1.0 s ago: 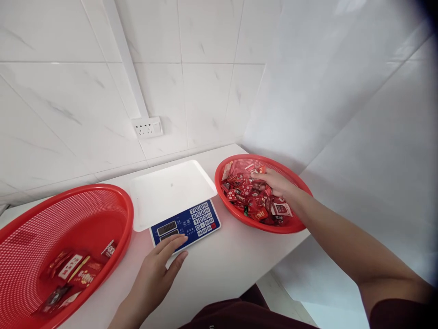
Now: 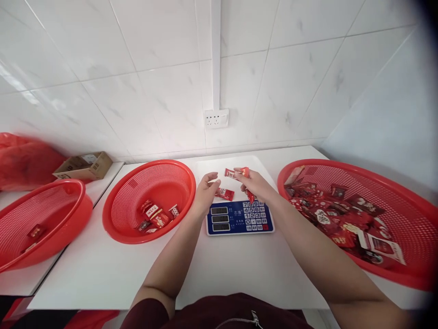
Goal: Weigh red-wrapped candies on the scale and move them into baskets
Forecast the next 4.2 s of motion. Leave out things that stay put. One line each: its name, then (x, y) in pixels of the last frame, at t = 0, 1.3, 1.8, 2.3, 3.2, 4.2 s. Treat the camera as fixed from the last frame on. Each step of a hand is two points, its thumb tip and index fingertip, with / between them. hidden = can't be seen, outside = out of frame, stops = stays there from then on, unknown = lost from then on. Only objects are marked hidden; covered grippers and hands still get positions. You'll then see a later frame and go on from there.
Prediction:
handful of dark red candy packets: hidden hidden hidden hidden (376, 206) (241, 247)
left hand: (220, 180)/(219, 174) (211, 217)/(212, 209) (222, 225)/(223, 217) (219, 229)/(219, 221) (226, 232)/(227, 227) (242, 251)/(238, 239)
right hand: (235, 172)/(233, 170) (312, 213)/(307, 190) unknown

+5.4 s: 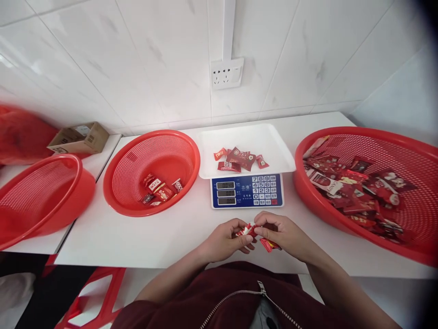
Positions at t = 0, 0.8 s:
small red and yellow candy: (269, 244) (273, 233)
red and white patterned candy: (247, 232) (222, 157)
left hand: (256, 237)/(252, 235) (224, 168)/(220, 150)
right hand: (253, 227)/(258, 234) (262, 213)/(259, 218)

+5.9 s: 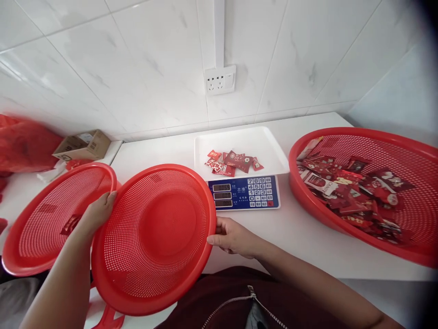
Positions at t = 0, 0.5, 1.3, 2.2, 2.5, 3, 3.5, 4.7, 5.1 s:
red plastic mesh basket: (153, 238) (136, 211) (132, 189) stops
small red and yellow candy: hidden hidden (277, 184) (262, 212) (267, 210) (270, 236) (273, 264) hidden hidden
left hand: (116, 191)/(116, 199) (113, 178)/(102, 167) (178, 195)/(183, 176) (230, 176)/(230, 163) (225, 173)/(230, 163) (220, 173)/(224, 161) (205, 196)/(208, 192) (214, 216)/(220, 213) (223, 212)/(228, 210)
right hand: (205, 241)/(206, 236) (180, 214)/(183, 208) (270, 181)/(270, 170) (258, 213)/(249, 198) (263, 209)/(255, 195) (257, 170)/(253, 157) (269, 223)/(263, 215) (256, 203)/(253, 206) (249, 225)/(250, 235)

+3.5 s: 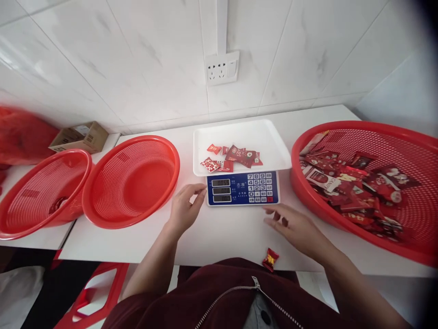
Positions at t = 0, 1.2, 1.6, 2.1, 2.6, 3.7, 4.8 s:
handful of small red-wrapped candies: (224, 159) (224, 159) (224, 159) (224, 159) (227, 155) (156, 180) (146, 180)
handful of dark red candy packets: (243, 156) (243, 156) (243, 156) (243, 156) (243, 156) (253, 151) (118, 198)
left hand: (204, 192)/(206, 188) (213, 212)/(218, 209) (222, 208)/(227, 206) (212, 172)/(219, 159) (233, 163)/(227, 149) (162, 176)/(156, 168) (183, 197)/(181, 184)
right hand: (268, 220)/(262, 211) (255, 200)/(253, 202) (247, 221)/(249, 230) (250, 219)/(248, 225) (251, 220)/(249, 225) (251, 160)/(254, 147) (235, 146)/(228, 148)

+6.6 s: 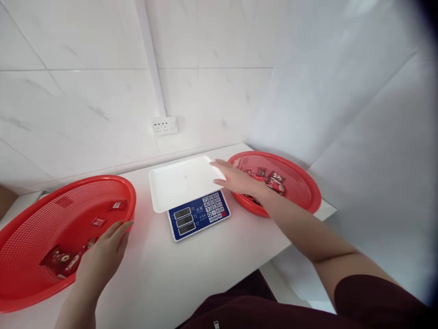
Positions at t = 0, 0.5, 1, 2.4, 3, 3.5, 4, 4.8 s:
handful of square red candy packets: hidden (253, 187) (270, 162) (180, 184) (182, 184) (187, 188) (182, 190) (182, 190)
left hand: (124, 233)/(130, 223) (179, 222)/(178, 212) (199, 220)/(200, 212) (168, 193)/(158, 184) (173, 191)/(160, 176) (176, 182)/(173, 173) (171, 213)/(169, 207) (184, 228)/(185, 222)
right hand: (216, 181)/(210, 163) (259, 194)/(251, 183) (263, 168)/(261, 163) (190, 175)/(189, 172) (195, 179)/(192, 170) (201, 186)/(194, 180) unknown

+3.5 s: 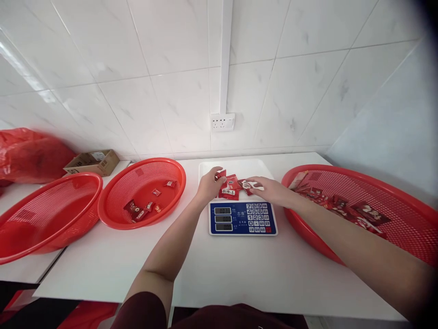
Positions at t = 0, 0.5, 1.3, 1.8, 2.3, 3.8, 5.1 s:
handful of square red candy packets: (233, 186) (228, 187) (228, 187) (228, 187) (228, 187) (237, 185) (224, 189)
plain red candy packet: hidden hidden (307, 176) (245, 185) (236, 183) stops
left hand: (223, 177)/(223, 168) (215, 206)/(214, 199) (225, 224)/(226, 219) (220, 235)/(224, 230) (231, 256)/(236, 255) (240, 185)/(242, 175) (227, 187)/(221, 173)

